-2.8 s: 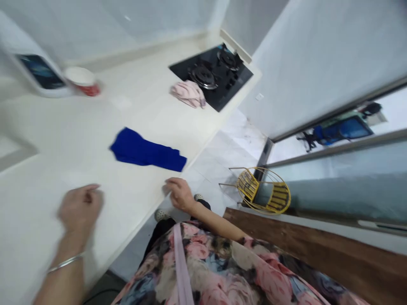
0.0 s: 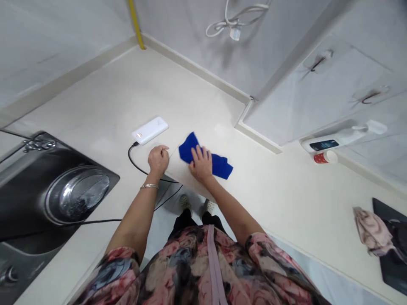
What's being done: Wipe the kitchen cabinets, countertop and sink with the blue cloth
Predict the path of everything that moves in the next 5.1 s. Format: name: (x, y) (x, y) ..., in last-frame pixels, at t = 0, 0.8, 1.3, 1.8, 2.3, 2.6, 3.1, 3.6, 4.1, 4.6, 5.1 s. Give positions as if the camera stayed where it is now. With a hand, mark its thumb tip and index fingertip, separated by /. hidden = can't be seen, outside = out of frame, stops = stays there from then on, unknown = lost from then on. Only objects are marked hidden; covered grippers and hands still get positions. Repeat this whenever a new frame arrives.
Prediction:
blue cloth: (205, 158) (288, 206) (224, 160) (214, 119) (210, 99) (195, 109) (217, 176) (219, 128) (226, 103) (210, 137) (230, 188)
right hand: (193, 162)/(193, 149) (282, 198)/(290, 194) (212, 162)/(214, 149) (205, 120)/(205, 110) (200, 95)/(201, 87) (185, 112)/(180, 104) (217, 186)/(203, 178) (210, 128)/(207, 120) (217, 99)/(218, 94) (199, 140)/(195, 130) (228, 197)/(216, 192)

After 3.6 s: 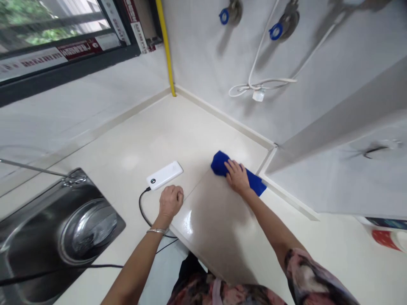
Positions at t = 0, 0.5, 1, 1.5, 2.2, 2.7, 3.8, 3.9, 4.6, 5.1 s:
blue cloth: (237, 173) (247, 144) (226, 184) (245, 257) (228, 174) (283, 261) (252, 191) (243, 178) (291, 247) (347, 302)
left hand: (178, 192)/(181, 195) (178, 194)/(181, 196) (178, 193)/(181, 195) (180, 194)/(182, 195) (179, 192)/(181, 192) (179, 189)/(180, 189) (179, 188)/(179, 190) (179, 188)/(179, 190) (181, 187)/(179, 191) (219, 194)/(218, 192)
right hand: (227, 173)/(225, 163) (237, 141)/(238, 134) (213, 186)/(211, 174) (243, 268)/(228, 259) (217, 174)/(217, 163) (270, 258)/(269, 239) (235, 183)/(243, 173) (229, 175)/(234, 163) (273, 242)/(277, 225) (330, 275)/(341, 266)

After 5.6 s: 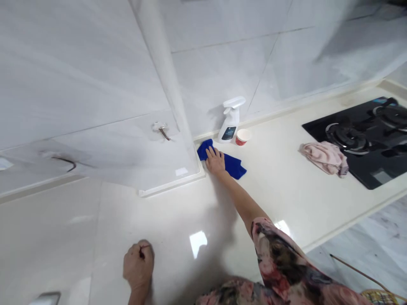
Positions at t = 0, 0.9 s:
blue cloth: (221, 159) (229, 213)
right hand: (207, 159)/(206, 150) (218, 224)/(209, 213)

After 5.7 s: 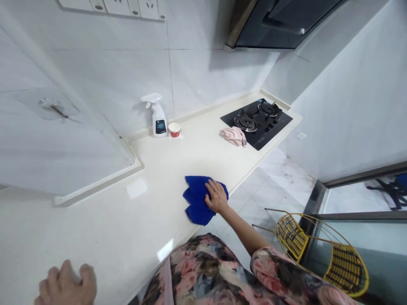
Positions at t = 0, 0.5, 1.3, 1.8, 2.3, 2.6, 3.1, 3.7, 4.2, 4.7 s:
blue cloth: (203, 199) (208, 190) (183, 180) (146, 233) (145, 241) (84, 301) outside outside outside outside
right hand: (207, 195)/(206, 183) (209, 189)/(209, 178) (175, 174)/(179, 163) (130, 238)/(122, 224) (129, 243)/(120, 227) outside/(43, 295) outside outside unknown

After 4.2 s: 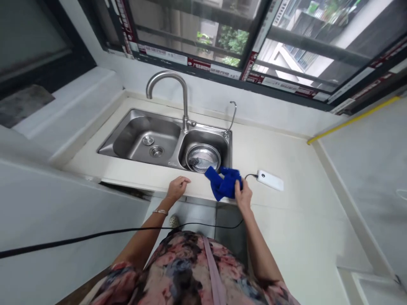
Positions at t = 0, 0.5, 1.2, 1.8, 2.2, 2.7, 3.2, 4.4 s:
blue cloth: (225, 183) (205, 191) (153, 176) (214, 190) (168, 177) (146, 178) (210, 189) (214, 191)
left hand: (183, 182)/(188, 183) (140, 174)/(144, 173) (136, 175)/(138, 169) (121, 166)/(121, 163) (120, 167)/(124, 166) (114, 168)/(120, 166) (119, 167)/(124, 167) (121, 166)/(127, 166)
right hand: (237, 180)/(237, 179) (204, 194)/(207, 191) (148, 176)/(154, 172) (215, 190)/(216, 189) (165, 177)/(168, 174) (140, 180)/(136, 174) (206, 192)/(206, 187) (211, 195)/(207, 192)

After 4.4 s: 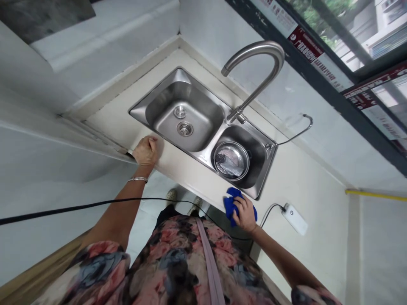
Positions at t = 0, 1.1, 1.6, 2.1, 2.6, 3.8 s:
blue cloth: (238, 206) (214, 192) (235, 208) (184, 175) (247, 202) (234, 201)
left hand: (151, 139)/(155, 139) (152, 139)/(156, 139) (156, 144)/(156, 140) (156, 143)/(156, 140) (154, 141)/(153, 136) (149, 139)/(148, 135)
right hand: (232, 209)/(229, 202) (204, 203)/(203, 190) (226, 216)/(225, 205) (173, 183)/(175, 171) (243, 196)/(248, 190) (226, 198)/(229, 188)

